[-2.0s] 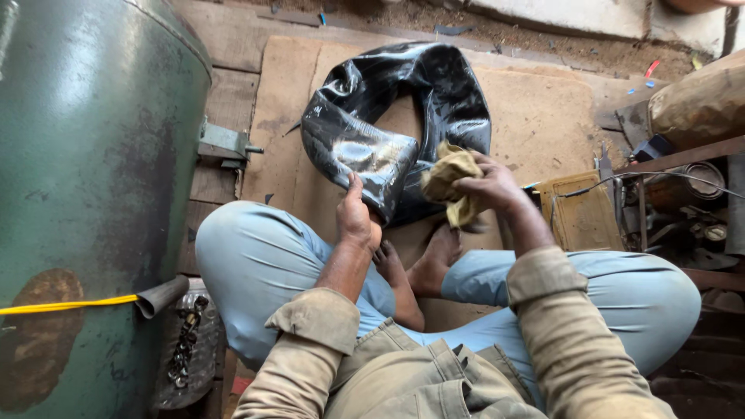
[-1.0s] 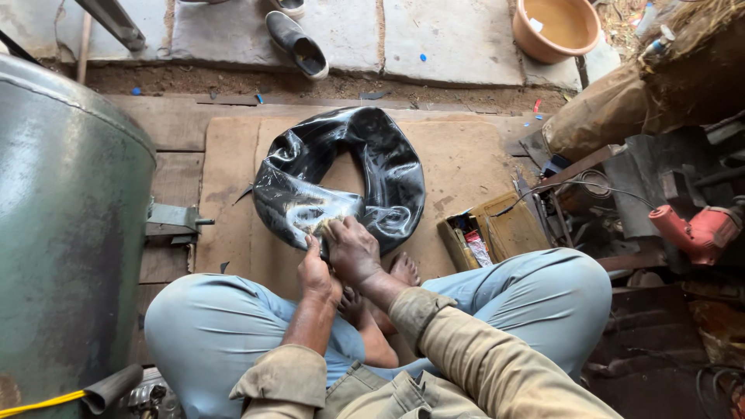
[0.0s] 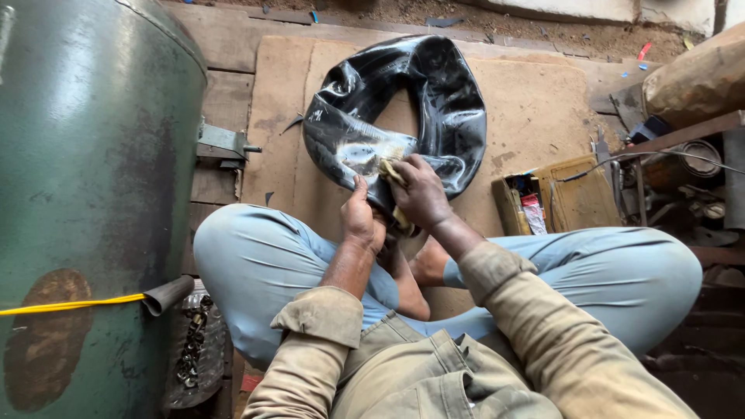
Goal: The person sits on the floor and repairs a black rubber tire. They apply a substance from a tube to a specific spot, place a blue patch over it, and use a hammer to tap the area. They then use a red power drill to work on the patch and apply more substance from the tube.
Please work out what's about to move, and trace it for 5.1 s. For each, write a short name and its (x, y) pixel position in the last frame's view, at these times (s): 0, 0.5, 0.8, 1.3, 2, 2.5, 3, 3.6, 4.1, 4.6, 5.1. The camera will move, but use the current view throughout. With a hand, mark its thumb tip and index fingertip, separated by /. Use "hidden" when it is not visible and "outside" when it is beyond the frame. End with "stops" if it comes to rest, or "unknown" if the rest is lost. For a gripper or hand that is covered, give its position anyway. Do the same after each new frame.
black rubber inner tube: (395, 120) (396, 124) (397, 121) (398, 123) (407, 125) (416, 114) (401, 136) (406, 134) (397, 129) (388, 128) (386, 130)
khaki cloth rag: (396, 192) (399, 205) (391, 201) (386, 193) (479, 189) stops
red power drill: hidden hidden hidden hidden hidden outside outside (709, 171) (485, 214) (458, 223) (447, 223)
left hand: (358, 177)/(376, 170) (355, 177)/(375, 171) (352, 176)/(374, 171) (351, 177)/(373, 170) (343, 170)/(364, 163) (352, 153)/(374, 141) (348, 168)/(365, 164) (351, 170)/(361, 161) (338, 171)/(358, 165) stops
right hand: (388, 190)/(387, 176) (395, 201)/(388, 183) (399, 210)/(386, 193) (390, 203)/(379, 189) (601, 143)/(597, 135) outside outside (639, 221)/(610, 187) (535, 218)/(484, 231) (511, 226)/(479, 254) (499, 222)/(471, 252)

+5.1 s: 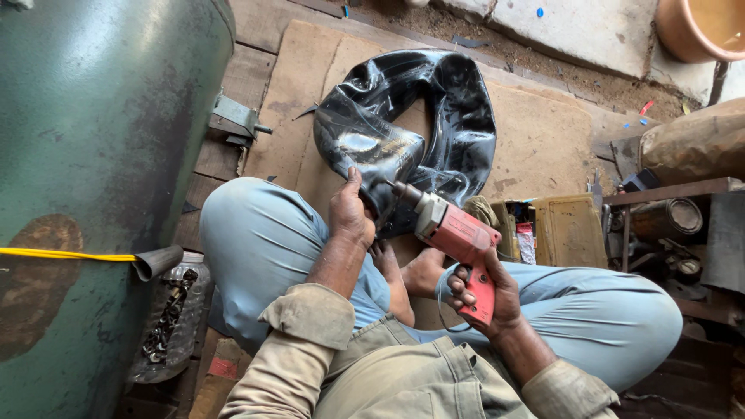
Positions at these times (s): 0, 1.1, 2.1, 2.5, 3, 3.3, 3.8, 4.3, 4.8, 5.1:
right hand: (497, 249)/(465, 273) (496, 252)/(465, 275) (484, 257)/(454, 276) (487, 257)/(458, 279) (499, 256)/(469, 278) (501, 256)/(470, 278) (503, 255)/(472, 277) (502, 254)/(471, 279) stops

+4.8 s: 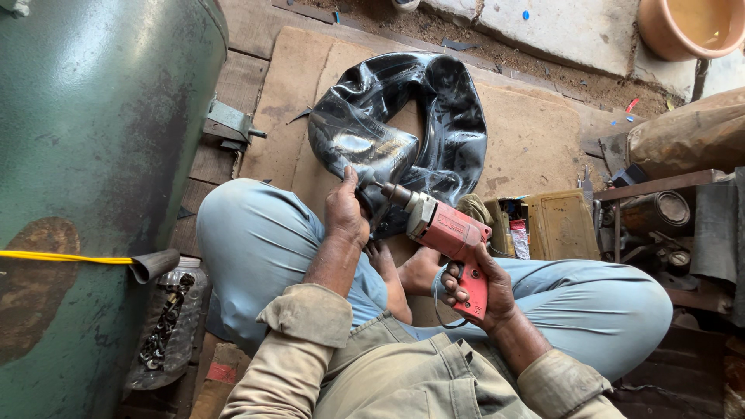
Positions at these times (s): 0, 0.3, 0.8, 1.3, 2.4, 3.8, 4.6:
red power drill: (451, 235) (454, 239) (451, 230) (453, 229) (452, 235) (458, 241) (465, 243)

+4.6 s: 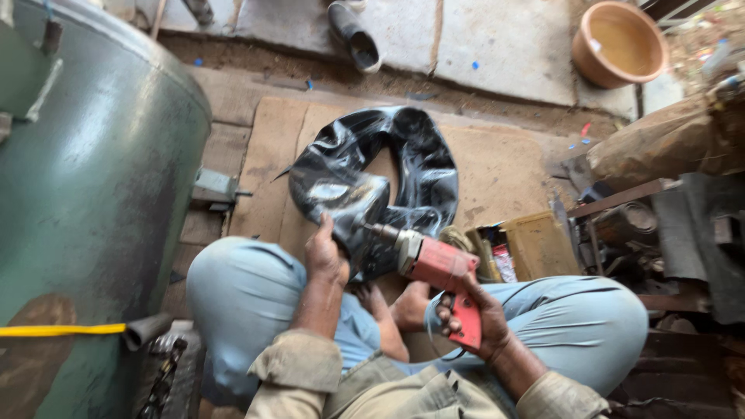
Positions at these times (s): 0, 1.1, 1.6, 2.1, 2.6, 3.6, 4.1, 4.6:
red power drill: (441, 269) (429, 265) (426, 264) (438, 271) (435, 265) (432, 270) (440, 272) (433, 267)

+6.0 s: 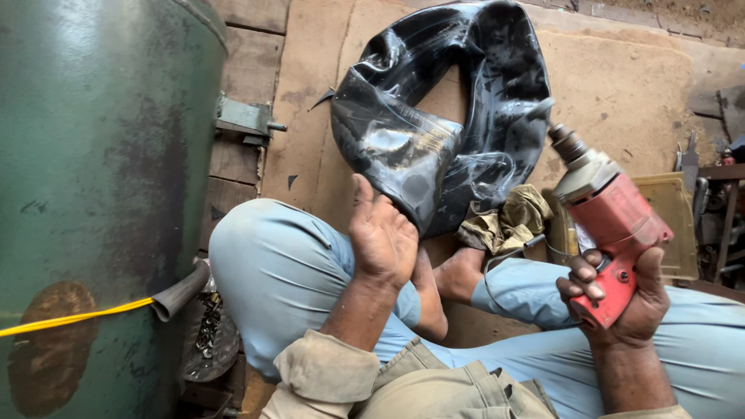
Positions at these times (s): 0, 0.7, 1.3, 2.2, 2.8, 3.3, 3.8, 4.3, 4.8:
black rubber inner tube: (441, 114) (498, 116) (460, 154) (483, 120) (488, 97) (464, 123) (427, 132) (440, 133) (436, 128)
red power drill: (611, 221) outside outside outside stops
left hand: (352, 178)/(412, 163) (391, 155)/(426, 139) (368, 173)/(411, 169) (375, 165)/(417, 165) (391, 147)/(427, 152) (381, 175)/(408, 170) (362, 194)/(373, 184) (361, 192)/(375, 187) (373, 189)/(387, 180)
right hand: (665, 260)/(606, 265) outside outside (616, 229)/(607, 222) (698, 254)/(702, 253) (594, 230)/(604, 233) (495, 181)/(502, 179) (439, 159)/(435, 161) (442, 161)/(438, 166)

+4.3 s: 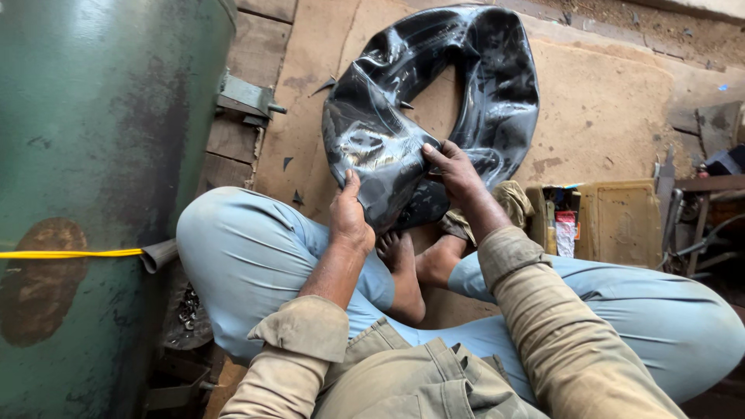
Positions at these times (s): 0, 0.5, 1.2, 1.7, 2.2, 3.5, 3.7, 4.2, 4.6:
black rubber inner tube: (428, 119) (425, 114) (419, 118) (417, 116) (421, 116) (432, 109) (432, 123) (440, 157) (425, 152)
red and silver glue tube: (565, 233) (565, 233) (565, 233) (565, 233) (565, 233) (577, 193) (536, 157) (424, 198) (426, 197)
left hand: (348, 169)/(363, 166) (360, 167)/(374, 160) (360, 167)/(374, 157) (367, 166)/(382, 160) (373, 166)/(389, 160) (382, 168)/(399, 166) (378, 172)/(397, 168) (384, 185)/(405, 184) (388, 180)/(400, 183)
right hand: (427, 145)/(423, 148) (429, 147)/(425, 152) (435, 144)/(433, 151) (432, 147)/(430, 154) (433, 144)/(430, 153) (567, 199)/(586, 203) (543, 168)/(549, 160) (454, 187)/(449, 179) (471, 183)/(467, 198)

